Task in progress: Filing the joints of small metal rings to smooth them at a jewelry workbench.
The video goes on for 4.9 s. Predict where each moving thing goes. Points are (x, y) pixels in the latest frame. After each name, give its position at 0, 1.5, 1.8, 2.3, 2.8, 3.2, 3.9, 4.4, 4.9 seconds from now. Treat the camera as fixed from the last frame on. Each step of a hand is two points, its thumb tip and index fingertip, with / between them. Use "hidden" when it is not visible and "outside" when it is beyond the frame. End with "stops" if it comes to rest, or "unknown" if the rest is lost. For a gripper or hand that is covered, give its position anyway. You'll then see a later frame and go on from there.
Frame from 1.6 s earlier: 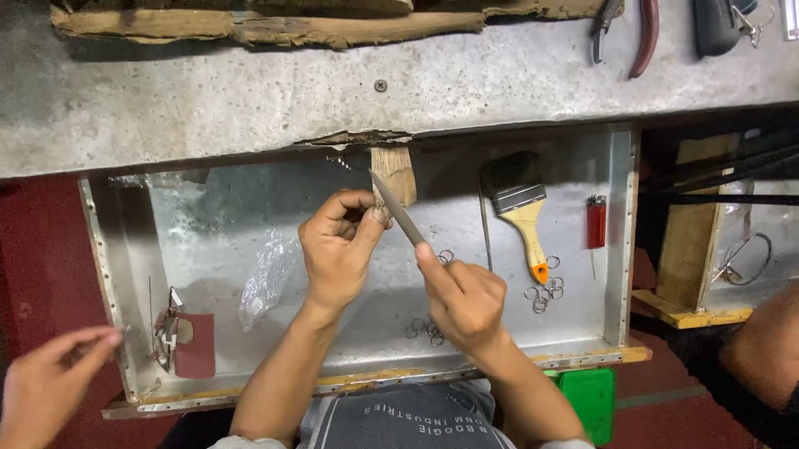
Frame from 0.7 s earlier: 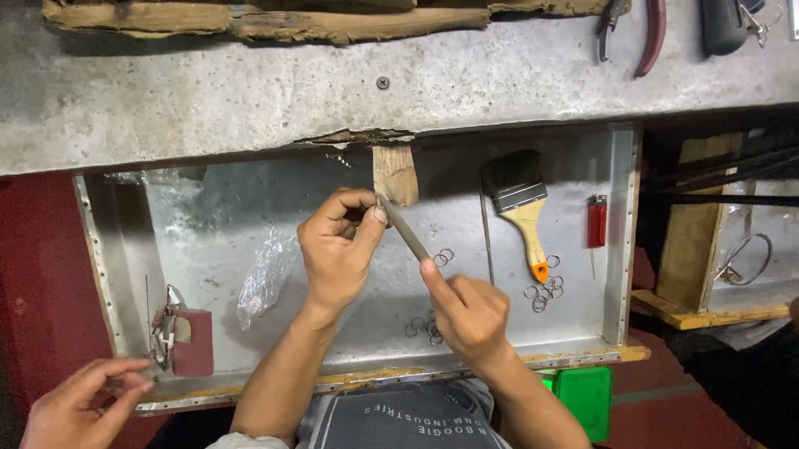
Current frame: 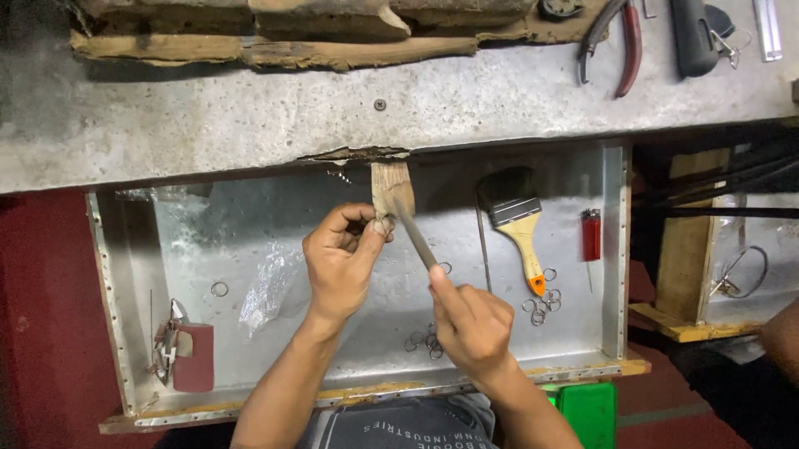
flat metal hand file: (418, 242) (405, 246) (406, 245) (387, 220) (413, 259) (388, 220) (407, 227) (416, 223) (448, 239)
small metal ring: (386, 226) (382, 229) (382, 228) (381, 228) (380, 225) (380, 229) (383, 225) (385, 244) (406, 224)
left hand: (381, 223)/(378, 216) (378, 224)/(377, 220) (377, 223)/(376, 220) (378, 224)/(378, 222) (380, 222)/(378, 218) (380, 224)/(377, 220) (376, 217)/(376, 217) (385, 236)/(382, 237) (406, 222)/(404, 225)
right hand: (440, 284)/(438, 272) (428, 292)/(425, 266) (428, 290)/(424, 264) (416, 275)/(412, 248) (442, 289)/(430, 283) (430, 264)/(402, 250) (437, 264)/(416, 251) (424, 269)/(425, 247) (457, 280)/(457, 257)

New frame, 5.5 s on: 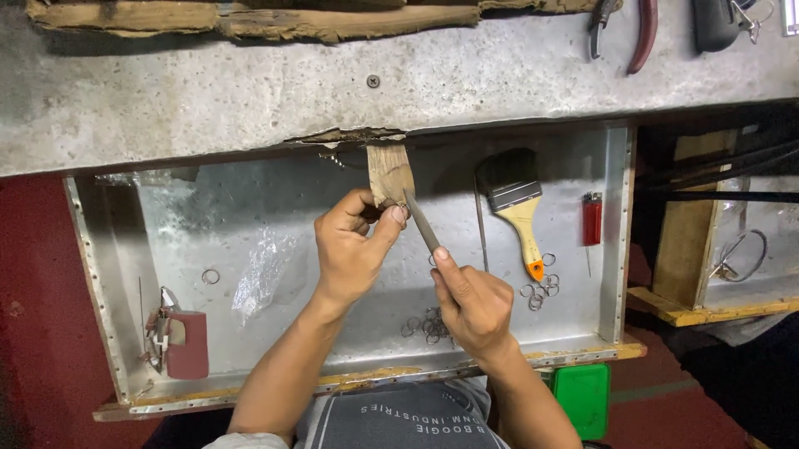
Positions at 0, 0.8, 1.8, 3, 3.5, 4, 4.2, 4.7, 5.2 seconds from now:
flat metal hand file: (429, 238) (436, 238) (420, 199) (424, 195) (423, 209) (436, 211) (437, 237) (435, 233) (428, 202)
small metal ring: (399, 210) (409, 208) (408, 212) (410, 212) (408, 213) (411, 213) (411, 213) (409, 214) (413, 241)
left hand: (400, 208)/(399, 211) (412, 203)/(409, 208) (408, 206)/(405, 213) (407, 206)/(404, 211) (404, 210)/(402, 213) (409, 205)/(406, 210) (407, 205)/(405, 211) (405, 206)/(403, 211) (407, 231)/(411, 229)
right hand: (441, 272)/(439, 248) (450, 276)/(447, 256) (451, 235)/(430, 218) (450, 233)/(436, 216) (454, 239)/(432, 224) (461, 245)/(447, 229) (462, 262)/(444, 246) (464, 261)/(443, 246) (452, 234)/(439, 218)

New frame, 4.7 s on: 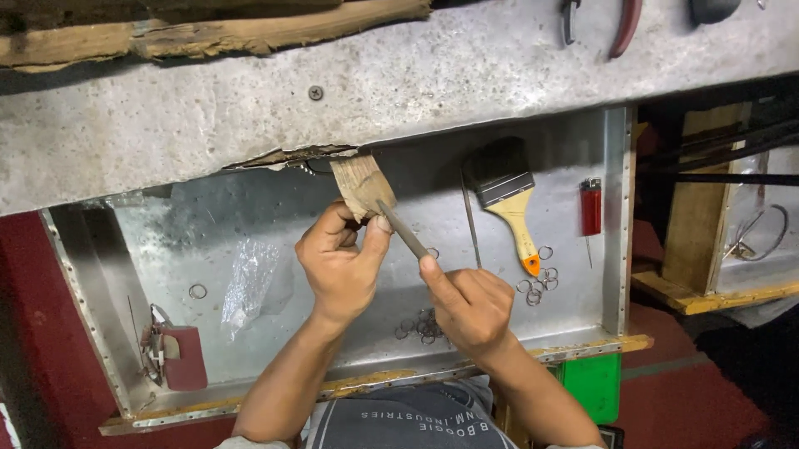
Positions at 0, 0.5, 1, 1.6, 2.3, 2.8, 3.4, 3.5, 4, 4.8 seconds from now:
flat metal hand file: (412, 242) (400, 212) (401, 214) (399, 211) (414, 225) (418, 250) (413, 245) (397, 220) (386, 205) (414, 242)
small metal ring: (383, 223) (386, 256) (393, 289) (388, 253) (384, 221) stops
left hand: (379, 215)/(377, 220) (379, 245)/(382, 243) (392, 284)/(393, 281) (377, 247)/(370, 253) (382, 215)/(381, 216) (380, 215)/(378, 218) stops
right hand: (446, 269)/(420, 257) (430, 243)/(412, 229) (423, 247)/(410, 229) (422, 249)/(408, 226) (436, 266)/(428, 243) (445, 278)/(428, 264) (439, 274)/(421, 259) (431, 252)/(407, 238) (431, 246)/(402, 231) (443, 268)/(421, 255)

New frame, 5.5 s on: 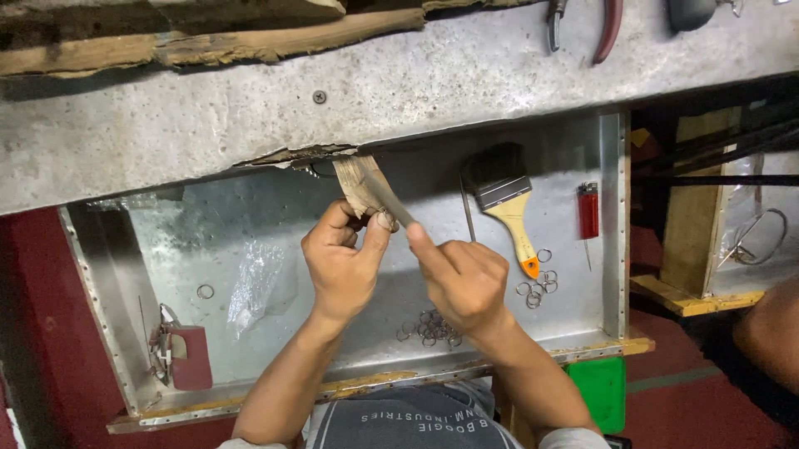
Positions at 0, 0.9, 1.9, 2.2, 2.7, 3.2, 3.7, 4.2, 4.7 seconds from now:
flat metal hand file: (395, 207) (428, 266) (420, 305) (420, 305) (420, 305) (425, 294) (436, 289) (417, 302) (423, 298)
small metal ring: (386, 220) (389, 322) hidden hidden hidden hidden hidden hidden (301, 310)
small metal ring: (206, 292) (206, 292) (206, 292) (206, 292) (204, 300) (197, 298) (235, 304) (278, 311) (330, 319)
paintbrush with orange-tipped yellow handle: (506, 206) (506, 206) (482, 238) (466, 239) (501, 207) (503, 197) stops
left hand: (383, 213)/(382, 215) (384, 334)/(379, 327) (338, 286)/(342, 275) (340, 306)/(339, 291) (210, 306)/(200, 300) (207, 300)/(199, 295) (201, 303)/(194, 299) (280, 323)/(269, 315) (328, 325)/(322, 318)
right hand: (430, 241)/(408, 225) (435, 307)/(443, 276) (501, 273)/(499, 254) (485, 272)/(481, 257) (497, 234)/(509, 225) (485, 321)/(472, 311) (462, 308)/(464, 277) (446, 317)/(458, 305) (451, 314)/(463, 305)

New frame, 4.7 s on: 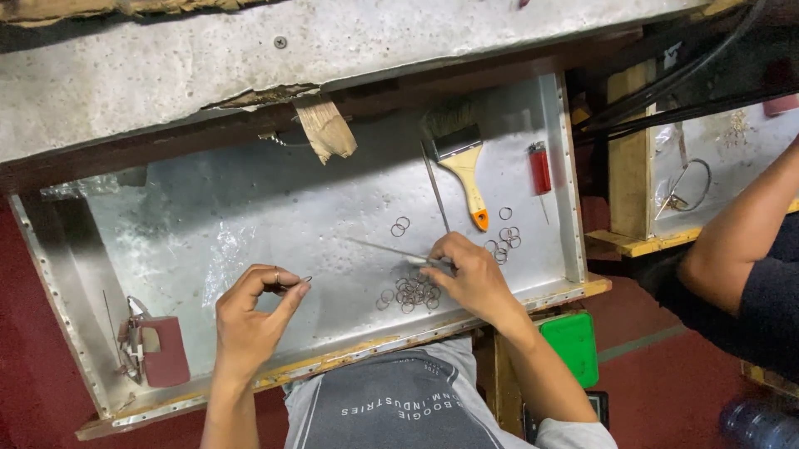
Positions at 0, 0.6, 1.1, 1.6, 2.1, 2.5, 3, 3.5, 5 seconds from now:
flat metal hand file: (393, 251) (411, 266) (438, 239) (443, 206) (440, 219) (411, 211) (401, 178) (382, 178) (372, 173)
small metal ring: (275, 273) (316, 275) (358, 277) (357, 284) (352, 289) hidden hidden hidden hidden
small metal ring: (305, 279) (376, 277) (387, 282) (389, 288) (388, 292) (384, 283) (337, 170) (350, 176) (349, 178)
left hand: (303, 287)/(296, 280) (379, 286)/(370, 272) (383, 288)/(378, 275) (390, 299)/(378, 282) (378, 295)/(374, 282) (380, 280)/(380, 269) (350, 172)/(347, 170) (353, 166)/(349, 174) (348, 172)/(346, 177)
right hand: (423, 272)/(433, 262) (387, 286)/(395, 274) (389, 283)/(384, 273) (394, 278)/(389, 282) (391, 282)/(382, 281) (387, 272)/(378, 278) (427, 235)/(419, 211) (418, 233)/(406, 214) (421, 226)/(396, 211)

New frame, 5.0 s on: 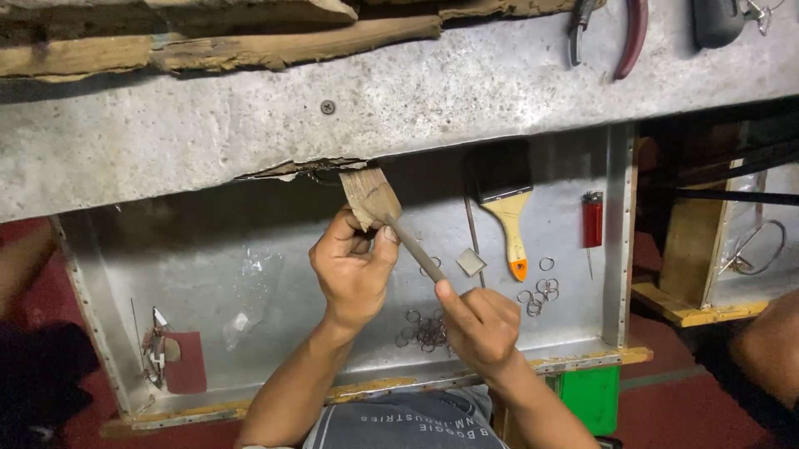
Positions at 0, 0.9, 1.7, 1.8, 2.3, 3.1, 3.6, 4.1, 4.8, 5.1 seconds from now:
flat metal hand file: (416, 251) (406, 224) (411, 239) (394, 215) (400, 227) (395, 220) (423, 256) (419, 246) (404, 229) (444, 230)
small metal ring: (388, 233) (390, 233) (391, 234) (391, 232) (391, 234) (392, 234) (388, 231) (390, 228) (391, 232) (406, 247)
left hand: (388, 229)/(384, 232) (387, 228)/(384, 234) (388, 228)/(385, 237) (389, 227)/(384, 235) (389, 231)/(384, 239) (390, 228)/(386, 234) (390, 227)/(383, 236) (388, 230)/(383, 237) (392, 229)/(384, 238) (400, 243)/(400, 243)
right hand: (459, 292)/(435, 278) (453, 273)/(429, 260) (455, 279)/(430, 267) (450, 261)/(416, 246) (449, 269)/(421, 256) (450, 263)/(417, 252) (463, 296)/(441, 283) (460, 286)/(436, 275) (454, 269)/(423, 256) (448, 281)/(462, 251)

